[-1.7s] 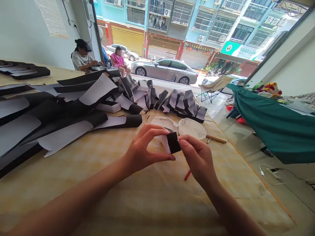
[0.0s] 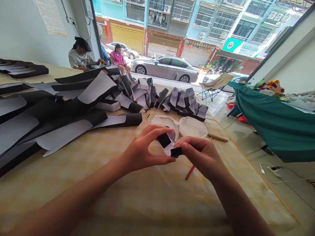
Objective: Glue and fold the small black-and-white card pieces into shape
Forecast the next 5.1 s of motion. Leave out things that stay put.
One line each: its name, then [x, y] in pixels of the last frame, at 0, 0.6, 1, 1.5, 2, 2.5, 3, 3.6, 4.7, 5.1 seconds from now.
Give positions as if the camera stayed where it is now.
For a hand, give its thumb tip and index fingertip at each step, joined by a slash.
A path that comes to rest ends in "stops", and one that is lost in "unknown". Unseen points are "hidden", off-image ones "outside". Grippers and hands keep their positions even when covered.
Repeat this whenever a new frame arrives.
small black-and-white card piece: [168, 143] [169, 145] [170, 146] [170, 145] [169, 143] [167, 144] [167, 144] [171, 139] [175, 143] [175, 143]
left hand: [175, 160]/[176, 132] [174, 163]/[179, 134] [175, 165]/[181, 134] [174, 162]/[180, 131] [170, 155]/[177, 128] [172, 156]/[174, 136] [173, 157]/[174, 139] [175, 158]/[174, 128] [176, 157]/[178, 133] [175, 157]/[179, 134]
right hand: [179, 146]/[175, 151] [174, 150]/[177, 148] [174, 149]/[181, 150] [177, 145]/[180, 146] [175, 147]/[178, 144] [174, 147]/[177, 146] [173, 147]/[177, 145] [174, 141]/[180, 139] [176, 142]/[184, 137] [175, 142]/[184, 135]

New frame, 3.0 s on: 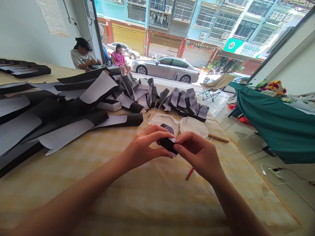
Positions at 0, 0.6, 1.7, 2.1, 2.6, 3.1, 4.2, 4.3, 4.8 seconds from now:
small black-and-white card piece: [168, 144] [171, 138] [176, 142] [176, 143] [174, 141] [174, 142] [169, 141] stops
left hand: [174, 157]/[175, 139] [176, 158]/[175, 128] [177, 157]/[179, 133] [176, 157]/[179, 134] [175, 156]/[175, 131] [175, 157]/[176, 133] [174, 153]/[167, 139] stops
right hand: [174, 147]/[178, 145] [175, 141]/[181, 139] [177, 142]/[185, 137] [176, 142]/[185, 134] [178, 139]/[181, 133] [176, 141]/[174, 146] [180, 139]/[171, 136] [181, 139]/[170, 136] [180, 140]/[171, 139]

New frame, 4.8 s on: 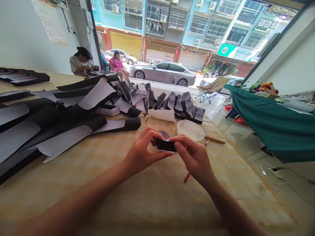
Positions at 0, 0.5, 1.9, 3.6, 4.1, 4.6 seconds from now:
small black-and-white card piece: [166, 144] [165, 144] [172, 145] [135, 119] [137, 123] [146, 128]
white wiping cloth: [161, 115] [161, 115] [161, 115] hidden [159, 126] [161, 132]
left hand: [171, 156]/[164, 142] [169, 154]/[164, 140] [174, 162]/[172, 139] [142, 129]/[129, 116] [144, 132]/[132, 117] [153, 140]/[139, 121]
right hand: [176, 144]/[168, 142] [175, 145]/[170, 141] [172, 145]/[180, 137] unknown

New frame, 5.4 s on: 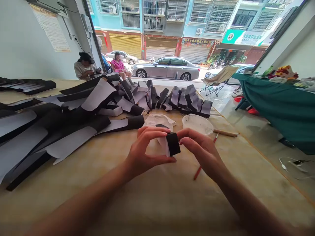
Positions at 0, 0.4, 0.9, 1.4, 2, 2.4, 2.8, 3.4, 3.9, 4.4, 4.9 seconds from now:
small black-and-white card piece: [171, 144] [173, 144] [174, 144] [174, 146] [172, 148] [163, 138] [160, 129] [161, 131] [167, 132] [172, 141] [174, 140]
left hand: [175, 164]/[167, 136] [176, 163]/[169, 136] [177, 162]/[171, 138] [178, 164]/[174, 138] [178, 168]/[174, 144] [173, 147]/[166, 140] [172, 142]/[168, 145] [168, 147]/[168, 150] [169, 149]/[164, 122] [172, 153]/[175, 131] [172, 153]/[179, 133]
right hand: [180, 139]/[175, 140] [174, 146]/[173, 150] [172, 146]/[172, 153] [173, 143]/[173, 151] [170, 144]/[177, 154] [174, 136]/[173, 134] [173, 138]/[172, 140] [172, 142]/[171, 142] [174, 137]/[176, 142] [175, 140]/[176, 146] [174, 137]/[176, 145]

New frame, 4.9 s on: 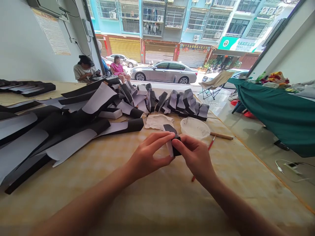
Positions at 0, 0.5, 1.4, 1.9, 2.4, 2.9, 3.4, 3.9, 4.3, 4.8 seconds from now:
left hand: [171, 155]/[178, 136] [170, 153]/[177, 134] [172, 155]/[176, 134] [172, 155]/[175, 131] [171, 155]/[168, 128] [172, 155]/[168, 134] [172, 154]/[173, 130] [174, 158]/[178, 142] stops
right hand: [173, 139]/[175, 148] [177, 136]/[177, 136] [179, 137]/[177, 130] [175, 142]/[181, 129] [188, 135]/[181, 126] [180, 138]/[182, 135] [173, 146]/[175, 135] [173, 146]/[179, 132] [172, 147]/[181, 137] [173, 147]/[179, 135]

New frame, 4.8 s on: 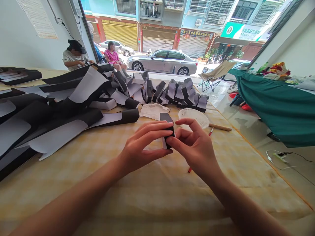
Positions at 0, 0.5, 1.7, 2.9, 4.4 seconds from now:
left hand: [170, 152]/[174, 134] [170, 152]/[175, 135] [169, 152]/[175, 134] [168, 151]/[162, 117] [168, 153]/[162, 120]
right hand: [168, 139]/[175, 125] [168, 139]/[179, 130] [167, 140]/[175, 125] [172, 130]/[172, 126] [176, 127]/[175, 118]

